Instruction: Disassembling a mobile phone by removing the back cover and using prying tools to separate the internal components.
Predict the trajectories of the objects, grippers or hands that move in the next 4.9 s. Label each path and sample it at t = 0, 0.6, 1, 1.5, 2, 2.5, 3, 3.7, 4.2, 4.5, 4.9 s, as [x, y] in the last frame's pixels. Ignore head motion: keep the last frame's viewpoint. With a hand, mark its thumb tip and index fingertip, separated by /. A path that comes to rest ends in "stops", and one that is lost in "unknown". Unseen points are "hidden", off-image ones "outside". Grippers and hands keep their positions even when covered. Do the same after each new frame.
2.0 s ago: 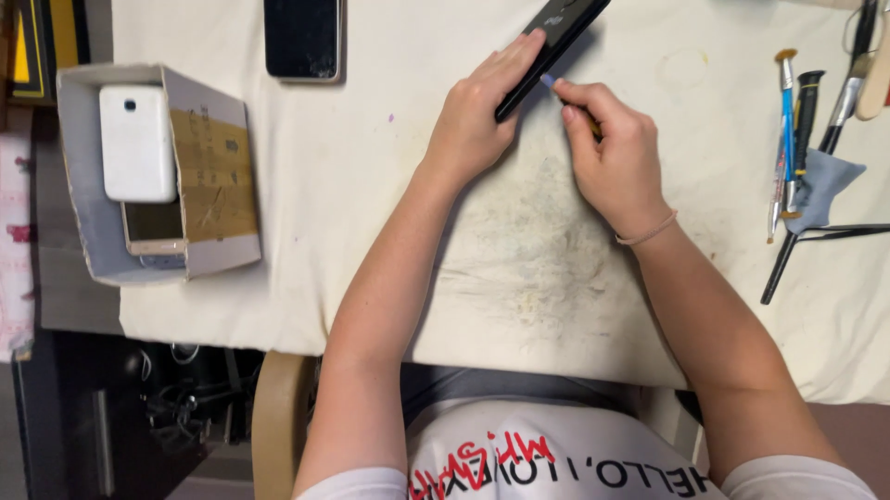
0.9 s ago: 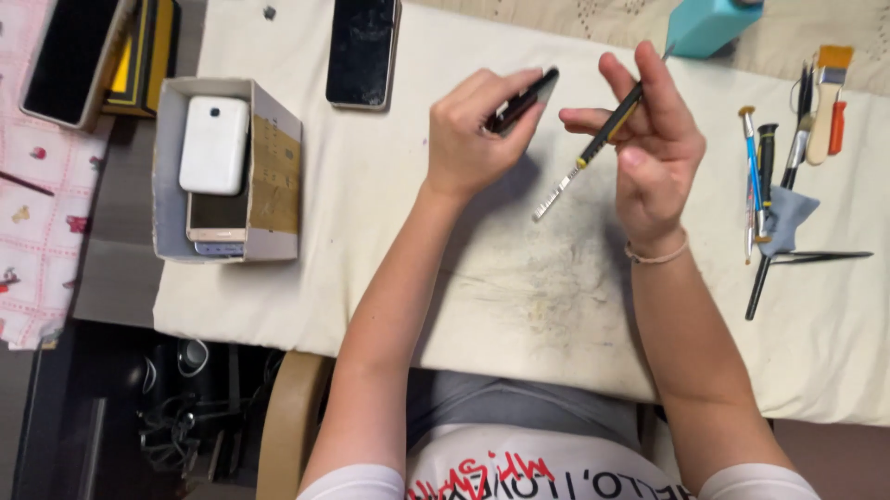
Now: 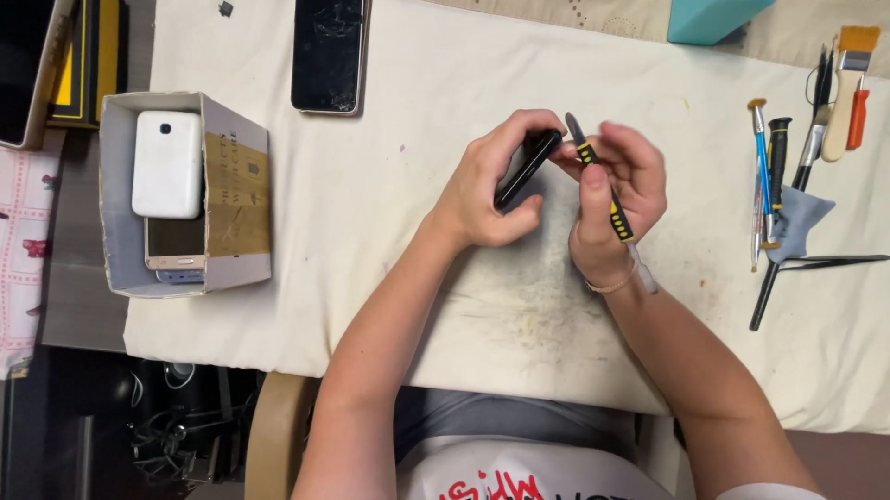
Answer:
yellow and black pry tool: [606, 192] [613, 200] [632, 199] [634, 199] [622, 218] [619, 224] [614, 245] [607, 239] [607, 240] [623, 238] [619, 238]
left hand: [539, 203]/[561, 133] [522, 194]/[551, 131] [519, 201]/[558, 144] [522, 202]/[565, 130] [525, 199]/[558, 139] [527, 199]/[559, 140] [535, 196]/[559, 137] [535, 191]/[554, 136] [531, 203]/[561, 132] [540, 209]/[564, 138] [543, 212]/[566, 137]
right hand: [594, 165]/[606, 132] [576, 171]/[580, 155] [587, 173]/[589, 158] [578, 172]/[582, 166] [567, 186]/[579, 185] [570, 185]/[575, 183] [562, 205]/[567, 209] [554, 202]/[558, 205] [543, 205]/[550, 206] [552, 198]/[566, 209] [538, 205]/[553, 208]

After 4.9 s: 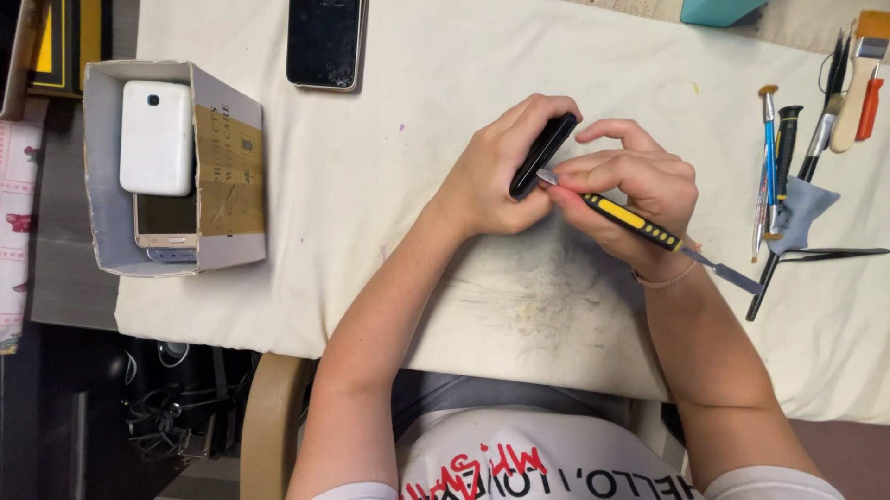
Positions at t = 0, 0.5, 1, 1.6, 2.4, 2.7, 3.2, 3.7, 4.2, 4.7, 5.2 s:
black smartphone body: [542, 154] [538, 147] [535, 151] [538, 151] [538, 152] [539, 149] [555, 152] [493, 117] [557, 99] [551, 114] [516, 98]
yellow and black pry tool: [629, 221] [620, 222] [628, 228] [611, 240] [619, 231] [608, 234] [639, 242] [584, 170] [630, 125] [631, 128] [658, 131]
left hand: [550, 193]/[578, 114] [547, 178]/[566, 110] [535, 186]/[561, 117] [558, 184]/[565, 121] [549, 187]/[565, 124] [557, 182]/[569, 120] [558, 196]/[571, 113] [495, 130]/[479, 71] [533, 132]/[523, 95] [528, 154]/[496, 55] [487, 133]/[497, 95]
right hand: [546, 185]/[562, 188] [552, 177]/[567, 185] [571, 197]/[572, 194] [557, 208]/[555, 205] [550, 203]/[554, 199] [541, 199]/[550, 196] [582, 177]/[592, 207] [515, 175]/[547, 113] [601, 92]/[636, 74] [578, 133]/[579, 93] [643, 101]/[691, 45]

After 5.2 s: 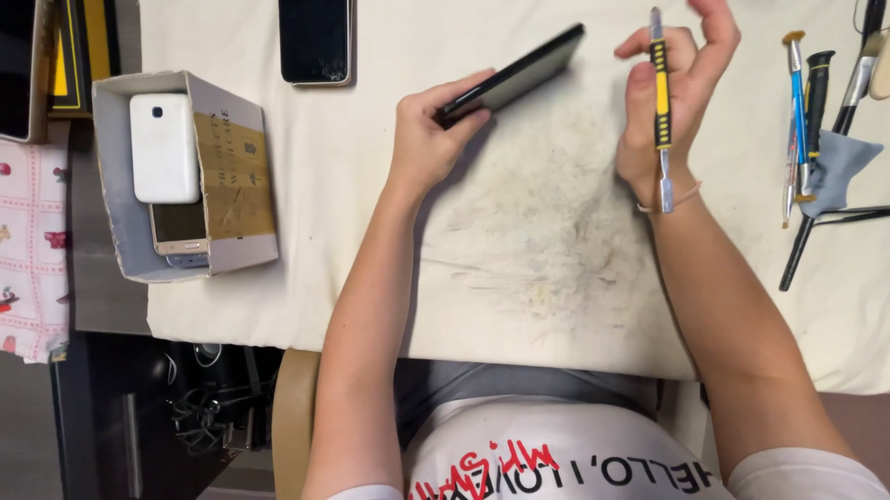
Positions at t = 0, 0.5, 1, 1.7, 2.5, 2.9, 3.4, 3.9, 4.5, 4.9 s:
black smartphone body: [512, 76] [520, 80] [523, 83] [527, 82] [527, 85] [527, 84] [522, 69] [431, 134] [450, 149] [453, 150]
yellow and black pry tool: [661, 96] [609, 117] [618, 117] [550, 169] [534, 187] [534, 185] [574, 168] [516, 155] [572, 157] [581, 150]
left hand: [485, 116]/[491, 75] [489, 118]/[513, 70] [487, 123]/[515, 73] [485, 131]/[516, 75] [479, 152]/[516, 62] [487, 143]/[481, 50] [462, 136]/[476, 56] [458, 143]/[441, 94] [459, 178]/[479, 110] [458, 180]/[488, 115]
right hand: [641, 66]/outside [582, 86]/[600, 89] [580, 75]/[597, 92] [515, 143]/[537, 147] [496, 160]/[524, 167] [494, 168]/[524, 167] [527, 138]/[543, 154] [478, 130]/[483, 111] [518, 135]/[515, 121] [517, 136]/[513, 123]

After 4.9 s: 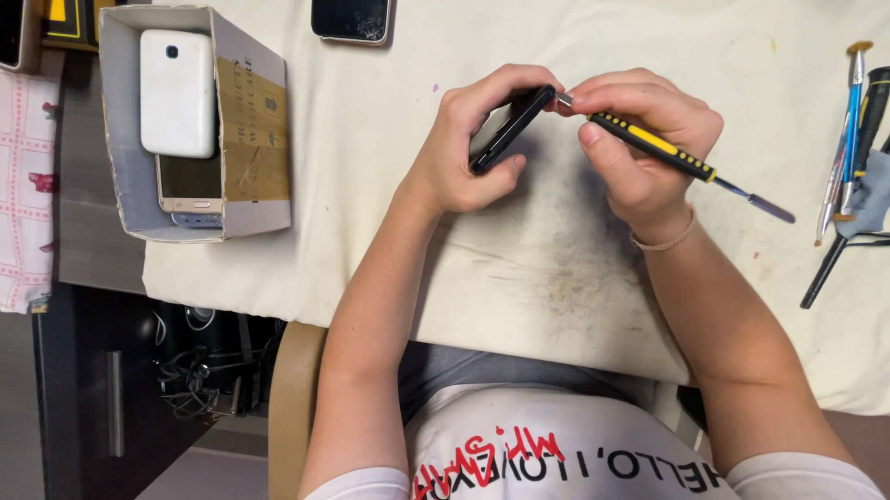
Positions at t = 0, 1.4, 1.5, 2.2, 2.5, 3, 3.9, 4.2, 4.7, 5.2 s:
black smartphone body: [512, 128] [514, 120] [510, 118] [511, 120] [523, 121] [523, 123] [519, 132] [487, 104] [511, 95] [597, 94]
black phone back cover: hidden hidden hidden hidden hidden hidden [539, 137] [497, 111] [460, 111] [474, 99]
yellow and black pry tool: [652, 143] [611, 206] [605, 210] [598, 211] [601, 227] [619, 204] [645, 172] [619, 157] [556, 187] [641, 133]
left hand: [512, 162]/[558, 93] [457, 119]/[551, 80] [465, 105]/[547, 79] [490, 108]/[543, 78] [506, 111]/[552, 79] [502, 111]/[553, 77] [524, 190]/[557, 94] [486, 137]/[514, 69] [447, 77]/[477, 31] [470, 96]/[437, 3]
right hand: [583, 120]/[578, 105] [553, 179]/[549, 174] [543, 183]/[540, 181] [536, 187]/[531, 182] [533, 192]/[543, 193] [545, 171]/[554, 169] [616, 132]/[677, 48] [578, 113]/[596, 68] [530, 146]/[529, 130] [623, 108]/[640, 84]

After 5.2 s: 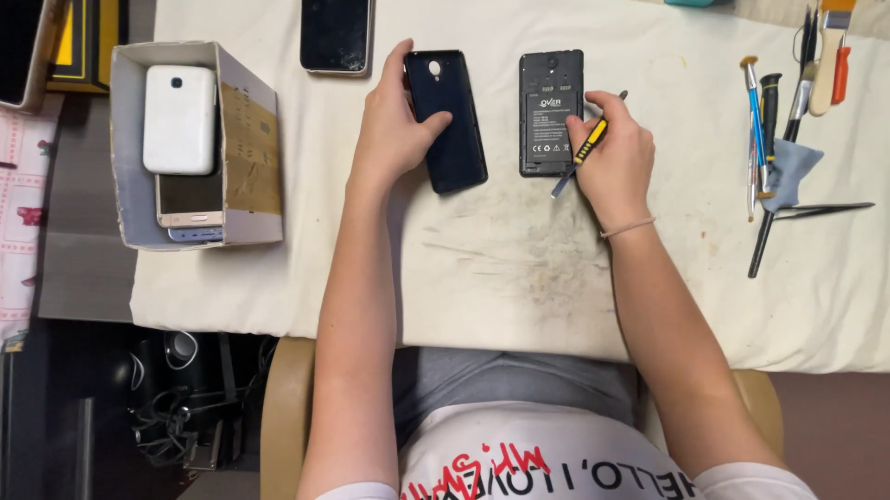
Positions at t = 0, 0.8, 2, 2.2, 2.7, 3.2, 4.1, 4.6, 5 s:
black phone back cover: [446, 121] [461, 87] stops
black phone battery: [551, 126] [552, 128] [552, 128] [552, 128] [552, 128] [552, 128] [559, 117] [538, 87] [404, 83]
yellow and black pry tool: [591, 140] [602, 178] [579, 200] [582, 195] [582, 190] [577, 203] [577, 205] [683, 206] outside
left hand: [443, 117]/[410, 43] [528, 174]/[524, 93] [531, 181]/[529, 111] [533, 182]/[535, 93] [538, 178]/[533, 98] [536, 178]/[533, 98] [542, 183]/[525, 78] [501, 98]/[526, 73] [359, 95]/[395, 66]
right hand: [574, 121]/[585, 101] [571, 168]/[567, 165] [559, 184]/[563, 184] [558, 183]/[563, 185] [545, 174]/[562, 181] [545, 165]/[564, 185] [556, 166]/[567, 181] [669, 167]/[680, 170] [889, 221]/[887, 264]

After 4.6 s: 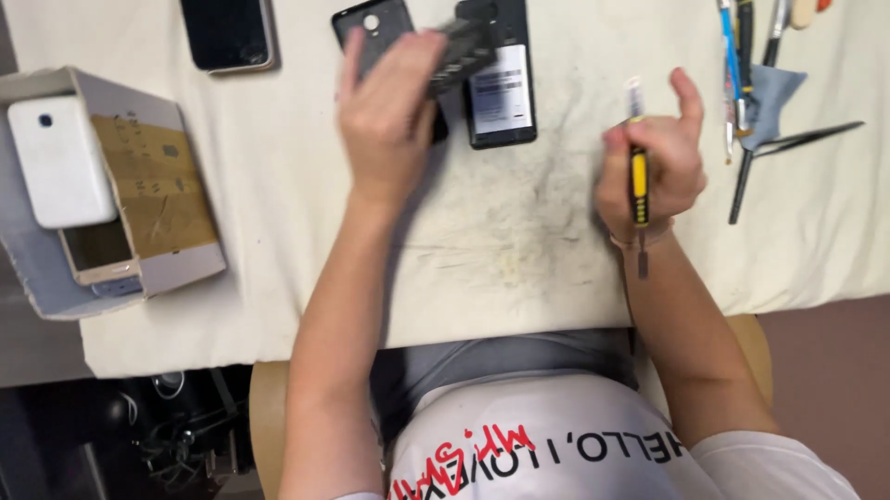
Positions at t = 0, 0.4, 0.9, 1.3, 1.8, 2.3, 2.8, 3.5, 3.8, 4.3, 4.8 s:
black smartphone body: [498, 72] [498, 72] [498, 72] [505, 74] [507, 92] [523, 78] stops
black phone back cover: [380, 49] [380, 49] [395, 68] [384, 65] stops
black phone battery: [460, 56] [313, 70] stops
yellow and black pry tool: [638, 178] outside [843, 146] stops
black and yellow screwdriver: [745, 42] [745, 42] [745, 42] [748, 38] outside outside outside outside outside hidden hidden
left hand: [417, 79]/[441, 43] [263, 93]/[296, 52] [407, 110]/[404, 53] [493, 144]/[489, 111] [498, 168]/[488, 71] [501, 164]/[471, 62] [502, 162]/[474, 62] [499, 156]/[466, 51] outside outside outside
right hand: [621, 130]/[633, 134] [879, 138]/[876, 187] [742, 30]/[750, 39] [739, 62]/[776, 18] outside outside outside outside outside [549, 15]/outside [550, 10]/outside

